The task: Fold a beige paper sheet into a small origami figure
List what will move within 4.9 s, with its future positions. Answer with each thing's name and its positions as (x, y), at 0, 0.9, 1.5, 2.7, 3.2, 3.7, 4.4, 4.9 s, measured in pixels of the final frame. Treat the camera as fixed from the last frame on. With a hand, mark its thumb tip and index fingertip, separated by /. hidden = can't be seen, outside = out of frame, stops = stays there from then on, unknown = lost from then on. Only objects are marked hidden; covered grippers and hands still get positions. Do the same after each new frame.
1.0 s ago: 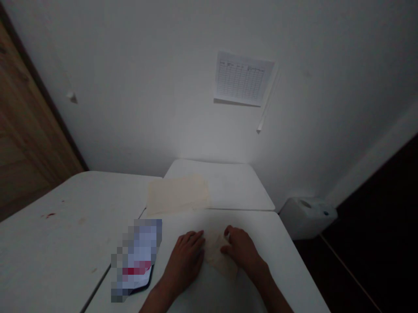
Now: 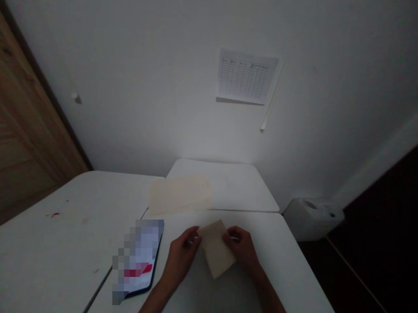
small folded beige paper: (217, 249) (214, 276) (229, 218) (210, 232) (214, 232) (214, 230) (216, 238) (215, 240)
left hand: (200, 237)/(199, 228) (210, 252)/(208, 261) (196, 235)/(196, 233) (200, 239)/(196, 235) (195, 241)/(196, 238) (207, 261)/(214, 248) (206, 264)/(214, 253) (206, 265)/(211, 261)
right hand: (223, 234)/(225, 237) (225, 250)/(222, 249) (246, 227)/(245, 223) (223, 242)/(221, 243) (229, 236)/(232, 247) (229, 237)/(230, 248) (227, 250)/(217, 245) (226, 250)/(219, 245)

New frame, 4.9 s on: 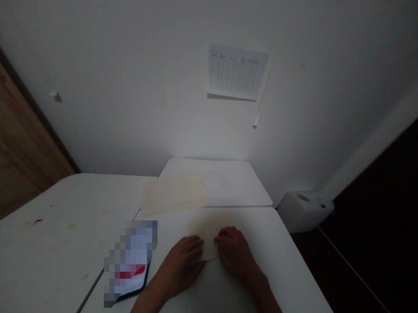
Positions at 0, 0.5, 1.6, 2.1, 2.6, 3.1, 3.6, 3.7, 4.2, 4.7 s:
left hand: (201, 262)/(206, 258) (194, 266)/(206, 254) (187, 260)/(196, 259) (189, 260)/(198, 258) (193, 251)/(198, 251) (206, 236)/(208, 238) (211, 232)/(210, 236) stops
right hand: (222, 247)/(214, 242) (223, 254)/(217, 242) (224, 257)/(216, 240) (221, 267)/(216, 237) (222, 267)/(218, 233) (219, 266)/(217, 231) unknown

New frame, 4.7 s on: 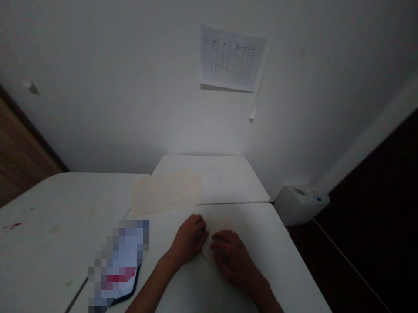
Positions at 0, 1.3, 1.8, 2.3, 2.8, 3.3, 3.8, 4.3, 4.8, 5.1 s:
right hand: (217, 257)/(210, 251) (215, 266)/(209, 252) (212, 252)/(209, 252) (213, 257)/(209, 236) (214, 261)/(209, 234) (215, 267)/(208, 233) stops

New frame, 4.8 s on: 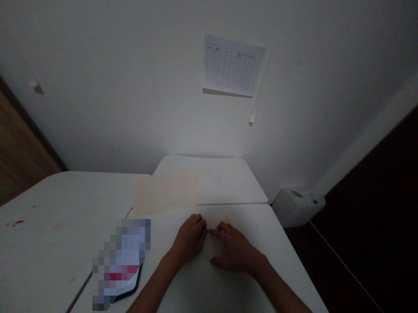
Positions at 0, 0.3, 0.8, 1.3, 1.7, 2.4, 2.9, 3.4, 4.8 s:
left hand: (205, 230)/(206, 231) (204, 230)/(206, 232) (202, 229)/(206, 226) (201, 266)/(209, 267) (200, 269)/(207, 270) (197, 260)/(205, 258) (193, 254)/(200, 250) (187, 247)/(193, 242) (193, 256)/(202, 252)

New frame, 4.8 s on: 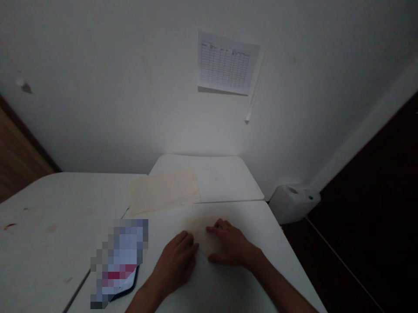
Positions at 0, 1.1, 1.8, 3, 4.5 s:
left hand: (190, 254)/(199, 249) (196, 247)/(204, 244) (198, 248)/(201, 245) (182, 227)/(180, 232) (182, 240)/(188, 233)

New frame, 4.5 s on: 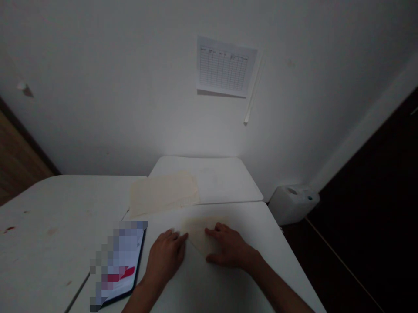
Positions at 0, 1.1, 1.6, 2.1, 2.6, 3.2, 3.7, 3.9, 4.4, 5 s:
left hand: (182, 242)/(188, 235) (191, 241)/(195, 230) (190, 239)/(189, 223) (193, 249)/(201, 241) (202, 255)/(200, 240) (201, 255)/(206, 257) (208, 265)/(207, 257) (207, 265)/(208, 257) (206, 259)/(206, 258) (198, 257)/(206, 242)
right hand: (209, 265)/(206, 229) (209, 265)/(206, 230) (209, 264)/(206, 229) (209, 264)/(207, 229) (228, 252)/(220, 235) (229, 260)/(224, 260) (228, 262)/(221, 254) (229, 267)/(221, 256) (232, 261)/(223, 254) (231, 257)/(229, 262)

